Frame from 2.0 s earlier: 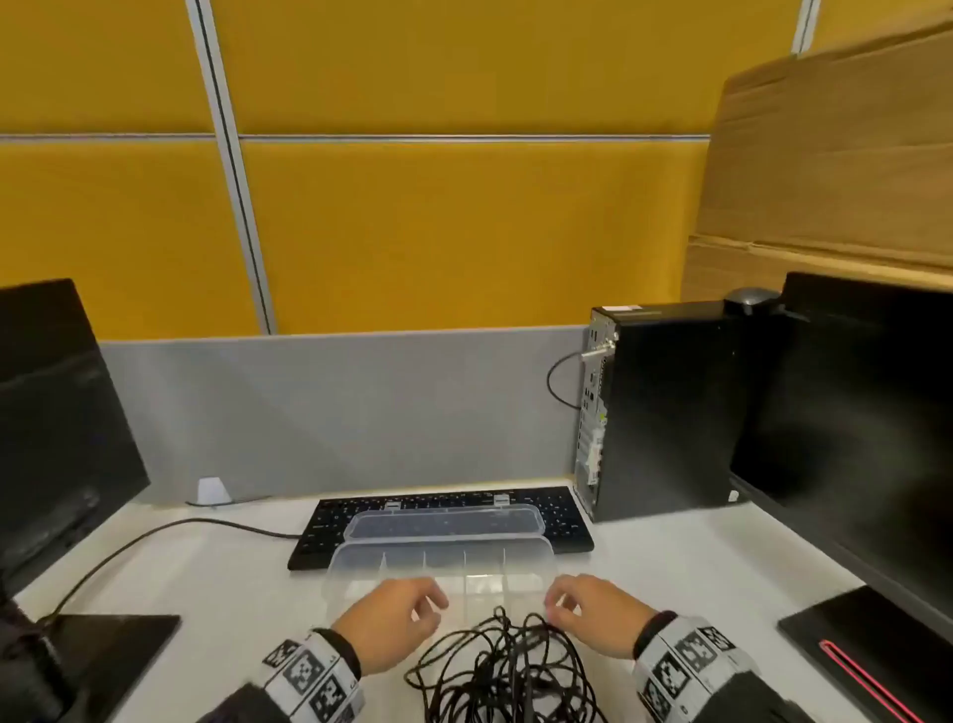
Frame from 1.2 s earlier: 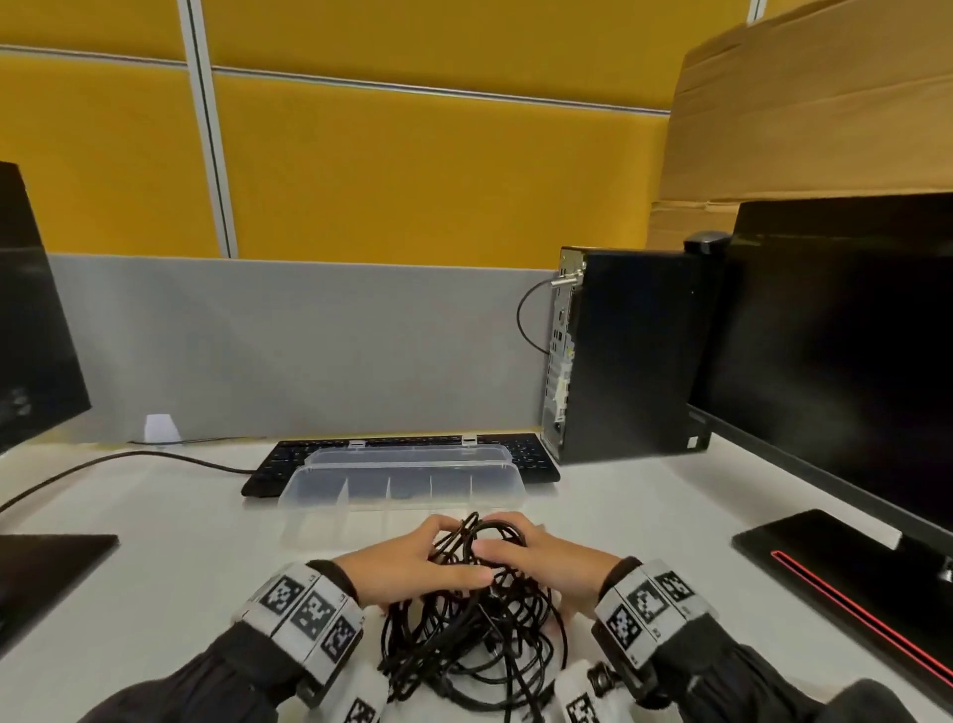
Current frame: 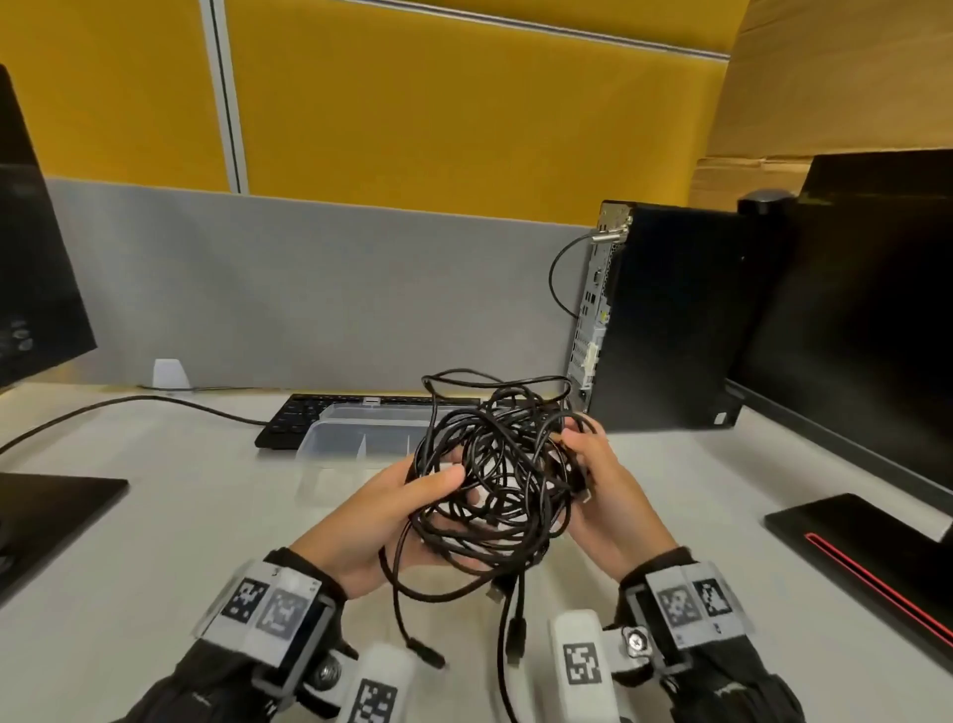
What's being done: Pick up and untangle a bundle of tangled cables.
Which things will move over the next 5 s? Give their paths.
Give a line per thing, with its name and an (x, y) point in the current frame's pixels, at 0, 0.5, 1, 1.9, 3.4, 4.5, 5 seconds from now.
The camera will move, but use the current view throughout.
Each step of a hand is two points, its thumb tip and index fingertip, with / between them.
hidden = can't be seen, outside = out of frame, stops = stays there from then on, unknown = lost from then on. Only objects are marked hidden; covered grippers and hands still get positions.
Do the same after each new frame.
bundle of tangled black cables: (491, 480) (506, 459) (518, 462) (519, 505) (480, 591) (515, 580) (440, 501)
left hand: (471, 471)/(479, 457) (484, 522)/(483, 449) (488, 490)/(477, 408) (485, 492)/(485, 481) (503, 501)/(506, 433) (495, 546)/(495, 500) (414, 429)/(397, 434)
right hand: (552, 432)/(545, 419) (511, 471)/(499, 430) (531, 444)/(542, 410) (534, 448)/(559, 428) (483, 470)/(464, 482) (613, 480)/(582, 460) (518, 481)/(528, 504)

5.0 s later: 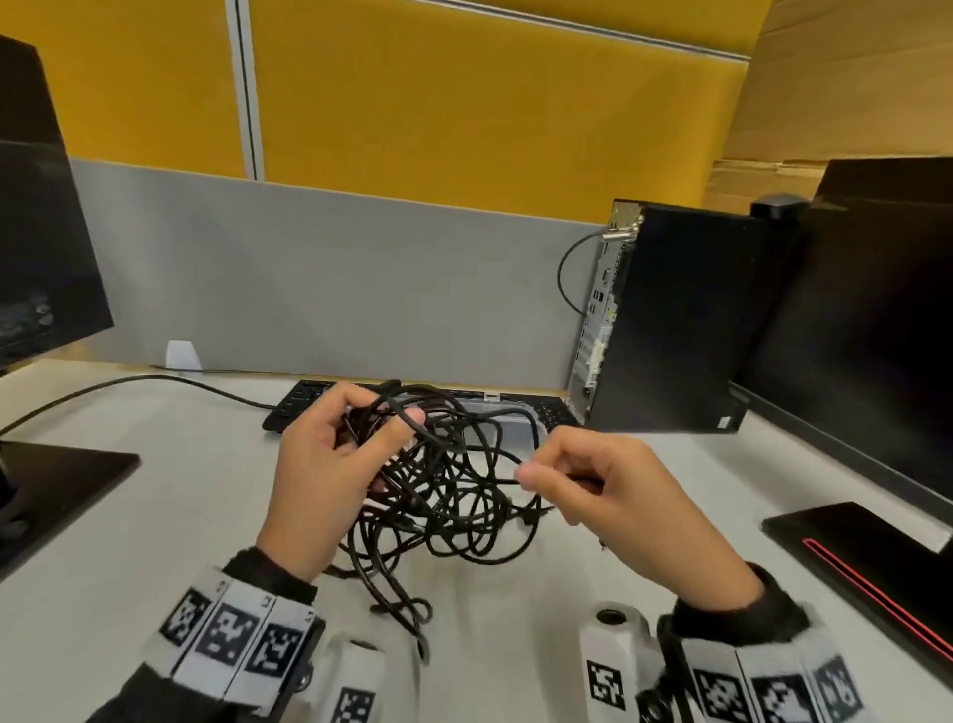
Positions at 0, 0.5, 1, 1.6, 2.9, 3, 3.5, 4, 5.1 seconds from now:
bundle of tangled black cables: (439, 484) (429, 455) (436, 518) (441, 571) (440, 575) (442, 576) (445, 579) (475, 565) (421, 552)
left hand: (417, 413)/(400, 418) (448, 465)/(401, 441) (448, 474)/(412, 457) (443, 481)/(419, 477) (377, 523)/(426, 422) (382, 523)/(429, 423) (389, 490)/(369, 476) (446, 503)/(429, 458) (336, 402)/(340, 377)
right hand: (516, 467)/(525, 491) (483, 468)/(484, 487) (527, 399)/(524, 382) (498, 379)/(497, 400) (452, 434)/(446, 443) (435, 442)/(440, 455) (463, 449)/(467, 471) (479, 433)/(478, 455) (505, 458)/(528, 487)

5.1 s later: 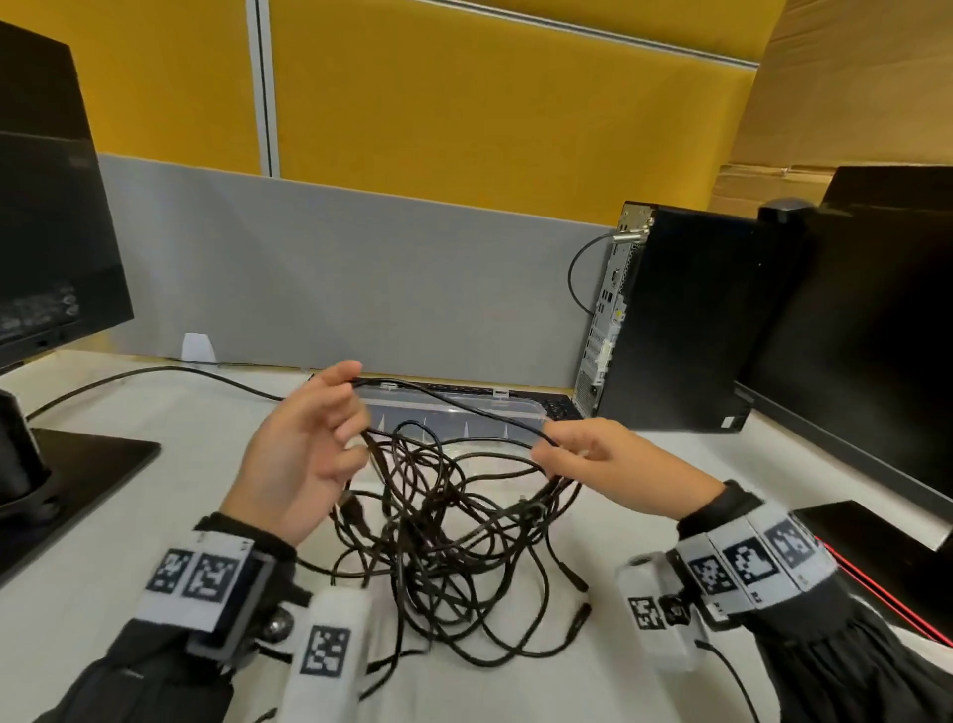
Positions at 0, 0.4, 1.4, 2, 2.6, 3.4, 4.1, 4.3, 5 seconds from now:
bundle of tangled black cables: (444, 537) (451, 572) (479, 561) (478, 572) (490, 543) (482, 546) (490, 531) (481, 529) (510, 540)
left hand: (363, 392)/(367, 369) (460, 442)/(461, 457) (292, 362)/(254, 415) (315, 389)/(293, 422) (456, 426)/(462, 468) (483, 460)/(475, 484) (486, 431)/(435, 460) (462, 429)/(401, 454) (503, 441)/(461, 464)
right hand: (523, 449)/(544, 478) (454, 445)/(486, 458) (543, 448)/(512, 450) (479, 489)/(502, 495) (508, 426)/(514, 447) (495, 433)/(513, 445) (560, 415)/(571, 435) (646, 358)/(663, 399) (652, 265)/(583, 274)

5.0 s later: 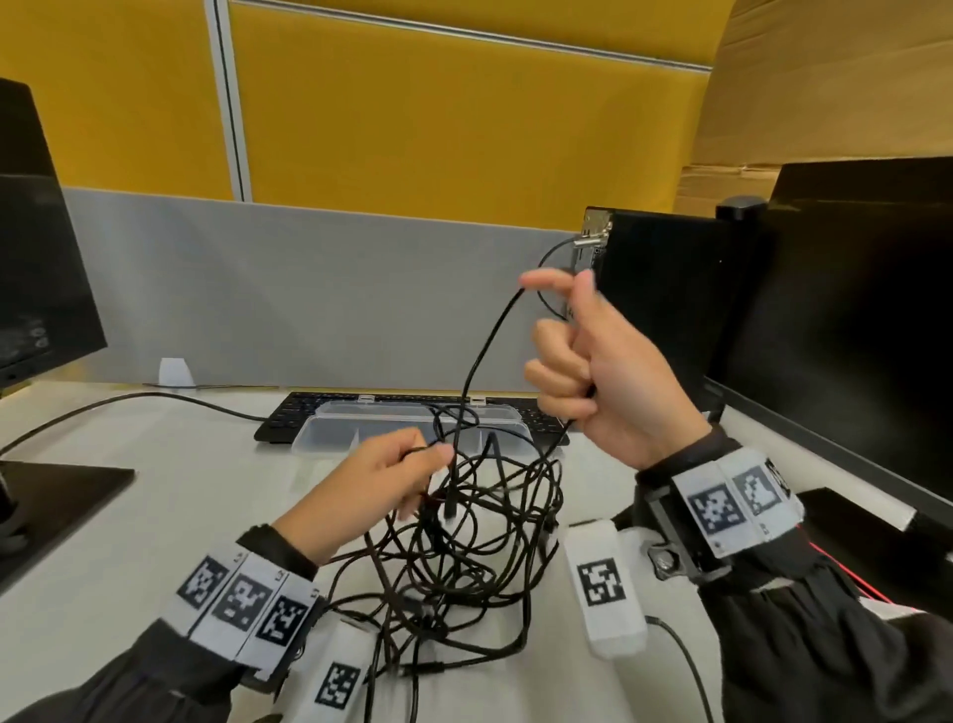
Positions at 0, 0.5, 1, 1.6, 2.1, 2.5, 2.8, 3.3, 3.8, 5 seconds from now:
bundle of tangled black cables: (462, 544) (441, 550) (444, 559) (472, 568) (487, 576) (465, 607) (465, 588) (483, 579) (513, 565) (505, 550)
left hand: (459, 448)/(419, 473) (431, 433)/(388, 465) (461, 395)/(476, 436) (355, 349)/(326, 388) (367, 339)/(371, 355) (383, 332)/(395, 347) (330, 332)/(330, 353) (337, 355)/(319, 395) (278, 320)/(221, 356) (519, 476)/(476, 478)
right hand: (582, 270)/(518, 282) (675, 360)/(661, 358) (442, 443)/(444, 419) (519, 431)/(557, 469) (549, 411)/(553, 457) (427, 515)/(424, 527) (483, 483)/(498, 518) (513, 462)/(524, 478) (580, 395)/(589, 436) (639, 304)/(600, 338)

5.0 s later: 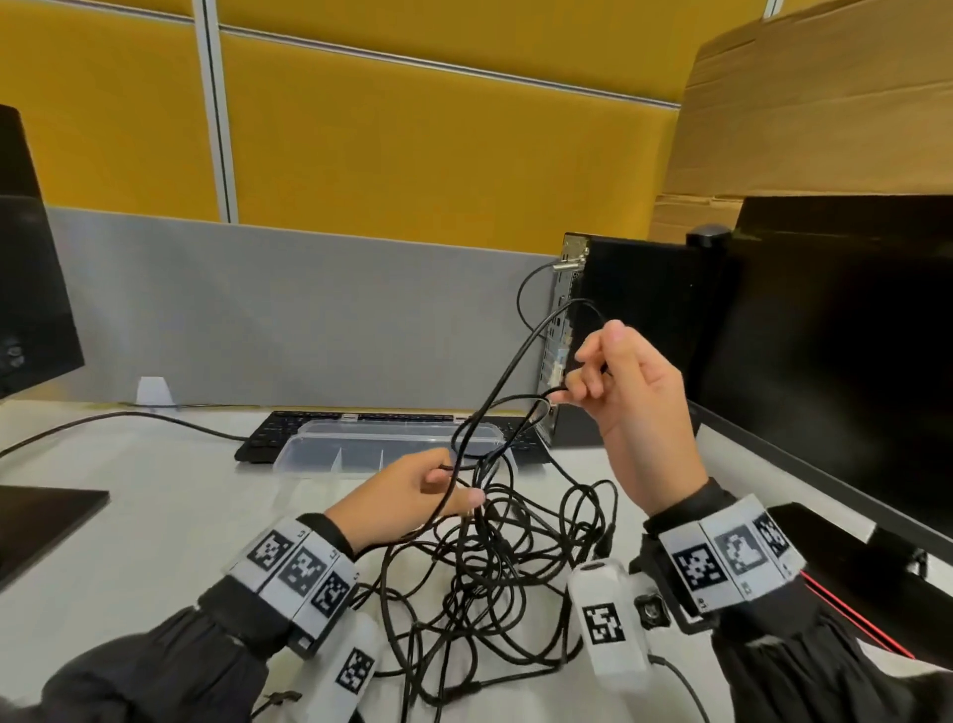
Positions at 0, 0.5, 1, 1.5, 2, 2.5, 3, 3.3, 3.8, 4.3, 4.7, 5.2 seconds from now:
bundle of tangled black cables: (484, 566) (461, 564) (460, 577) (458, 571) (464, 577) (441, 565) (425, 563) (408, 570) (421, 566) (419, 552) (393, 551) (297, 528)
left hand: (498, 494)/(457, 496) (460, 495)/(435, 456) (447, 494)/(396, 463) (439, 470)/(403, 488) (449, 502)/(460, 479) (317, 402)/(307, 401) (222, 381)/(204, 382) (284, 374)/(294, 363) (393, 328)/(375, 318) (471, 469)/(484, 458) (445, 465)/(420, 433) (329, 427)/(295, 431)
right hand: (609, 329)/(573, 360) (601, 365)/(564, 432) (513, 479)/(522, 507) (505, 461)/(519, 461) (472, 467)/(475, 464) (534, 431)/(547, 470) (635, 429)/(647, 462) (439, 454)/(408, 431) (408, 391)/(422, 439) (495, 278)/(491, 338) (607, 290)/(595, 331) (683, 367)/(688, 343)

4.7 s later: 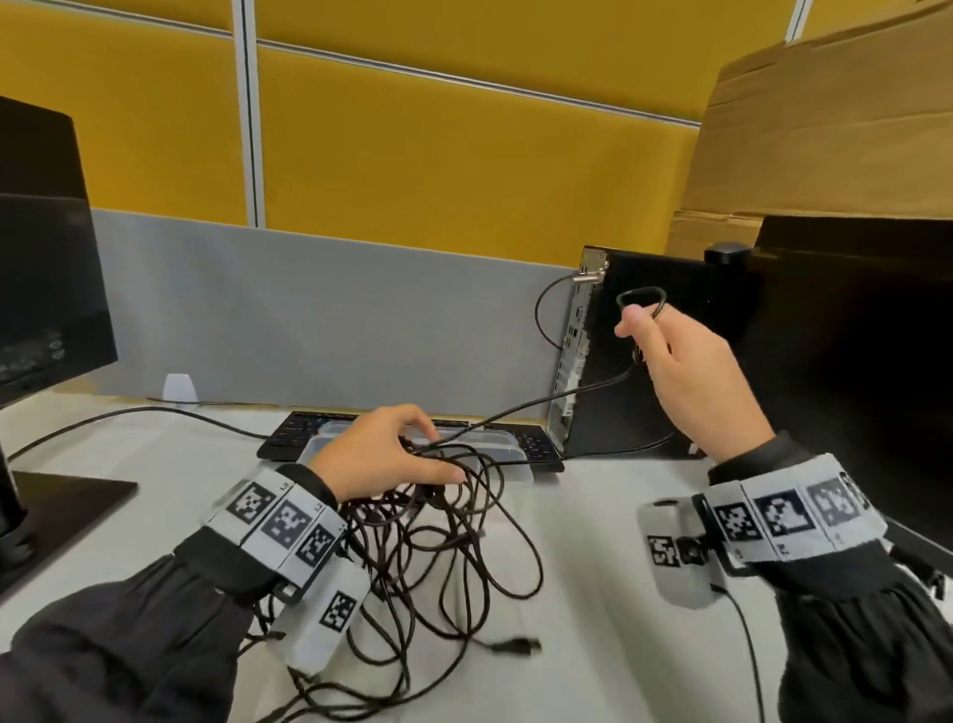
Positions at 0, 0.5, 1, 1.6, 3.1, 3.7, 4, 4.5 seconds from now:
bundle of tangled black cables: (417, 552) (323, 525) (320, 519) (349, 512) (389, 538) (417, 541) stops
left hand: (467, 469)/(443, 438) (354, 428)/(322, 431) (330, 423)/(304, 429) (347, 427)/(320, 431) (410, 481)/(376, 437) (402, 507)/(398, 441) (397, 508)/(399, 441) (382, 514)/(394, 441)
right hand: (633, 305)/(618, 344) (703, 382)/(709, 358) (568, 519)/(558, 506) (380, 403)/(377, 462) (395, 462)/(398, 474) (460, 437)/(452, 455) (466, 436)/(458, 454) (465, 438)/(441, 442)

